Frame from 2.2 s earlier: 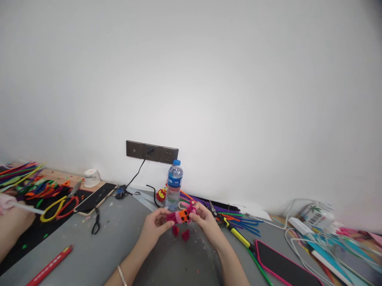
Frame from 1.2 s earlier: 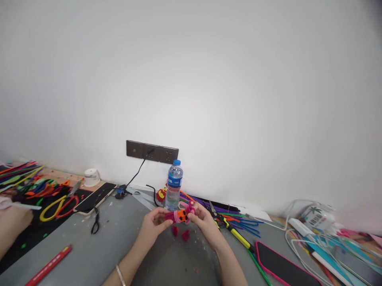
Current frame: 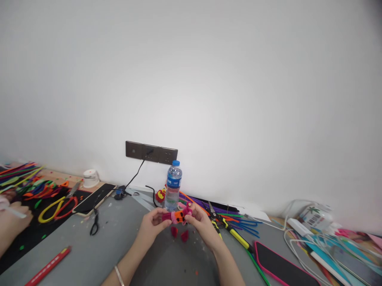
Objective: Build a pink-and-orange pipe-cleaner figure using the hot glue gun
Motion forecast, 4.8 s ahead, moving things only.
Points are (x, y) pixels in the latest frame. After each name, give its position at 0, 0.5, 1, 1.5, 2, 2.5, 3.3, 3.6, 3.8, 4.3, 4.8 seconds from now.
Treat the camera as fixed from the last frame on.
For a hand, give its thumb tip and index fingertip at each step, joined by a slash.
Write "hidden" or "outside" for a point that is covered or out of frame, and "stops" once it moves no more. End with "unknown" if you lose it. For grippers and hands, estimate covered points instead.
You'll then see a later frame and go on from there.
left hand: (172, 221)/(168, 215) (171, 222)/(168, 216) (173, 222)/(169, 217) (168, 214)/(166, 208) (169, 216)/(168, 211) (170, 217)/(168, 211) (173, 222)/(170, 217) stops
right hand: (185, 215)/(191, 217) (185, 217)/(192, 217) (186, 214)/(192, 217) (188, 212)/(187, 209) (188, 214)/(189, 217) stops

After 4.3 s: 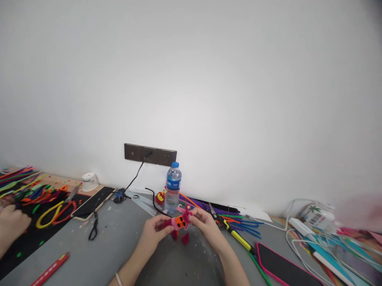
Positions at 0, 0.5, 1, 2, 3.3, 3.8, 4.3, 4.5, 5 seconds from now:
pink-and-orange pipe-cleaner figure: (180, 222) (179, 221) (180, 219) (182, 231) (184, 216) (185, 219) (181, 215) (181, 215) (169, 203)
left hand: (175, 227)/(173, 223) (174, 227)/(173, 223) (174, 225)/(174, 221) (172, 221)/(171, 226) (178, 227)/(178, 225) (178, 229)/(179, 226) (171, 219)/(171, 212) (171, 219)/(170, 217) (165, 212)/(163, 211)
right hand: (190, 216)/(190, 220) (189, 214)/(191, 220) (189, 215)/(189, 217) (186, 219)/(184, 217) (192, 209)/(192, 210) (194, 213)/(197, 215) (190, 213)/(190, 208) (189, 214)/(192, 214) (187, 225)/(186, 221)

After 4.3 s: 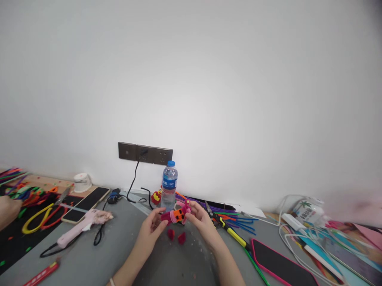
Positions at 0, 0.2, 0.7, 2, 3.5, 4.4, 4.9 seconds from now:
pink-and-orange pipe-cleaner figure: (177, 215) (176, 215) (165, 203) (169, 209) stops
left hand: (167, 219)/(167, 212) (166, 220)/(166, 217) (160, 213)/(158, 211) (170, 221)/(169, 213) (169, 222)/(164, 216) (166, 218)/(164, 216) (166, 219)/(165, 214)
right hand: (186, 213)/(186, 207) (185, 214)/(188, 214) (183, 225)/(182, 220) (174, 213)/(177, 213) (170, 218)/(172, 220) stops

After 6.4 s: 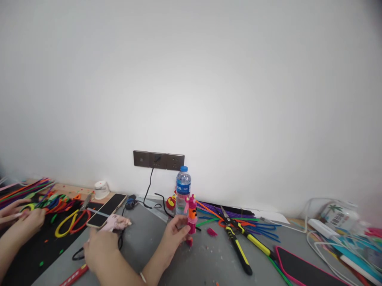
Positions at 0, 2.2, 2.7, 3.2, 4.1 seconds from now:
pink-and-orange pipe-cleaner figure: (192, 215) (187, 210) (189, 210) (191, 211) (191, 211)
pale pink hot glue gun: (112, 224) (218, 218) (221, 224) (223, 226) (212, 231)
left hand: (190, 225)/(189, 220) (177, 215)/(179, 214) (178, 215)/(179, 214) (180, 214)/(181, 215) (182, 220)/(180, 214)
right hand: (86, 247)/(93, 233) (216, 236)/(210, 241) (216, 236)/(214, 246) (216, 237)/(216, 248) (204, 238)/(200, 240)

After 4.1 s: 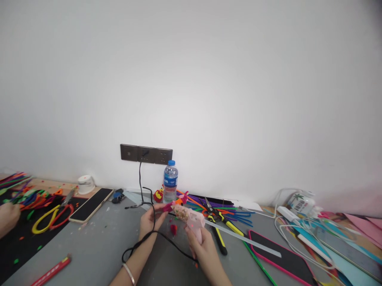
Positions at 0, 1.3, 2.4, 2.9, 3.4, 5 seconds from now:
pale pink hot glue gun: (194, 220) (193, 222) (193, 222) (193, 224) (125, 194) (98, 234)
right hand: (186, 227)/(183, 229) (184, 230)/(183, 232) (186, 228)/(187, 237) (188, 228)/(188, 220) (131, 214)/(136, 202) (159, 233)/(154, 233)

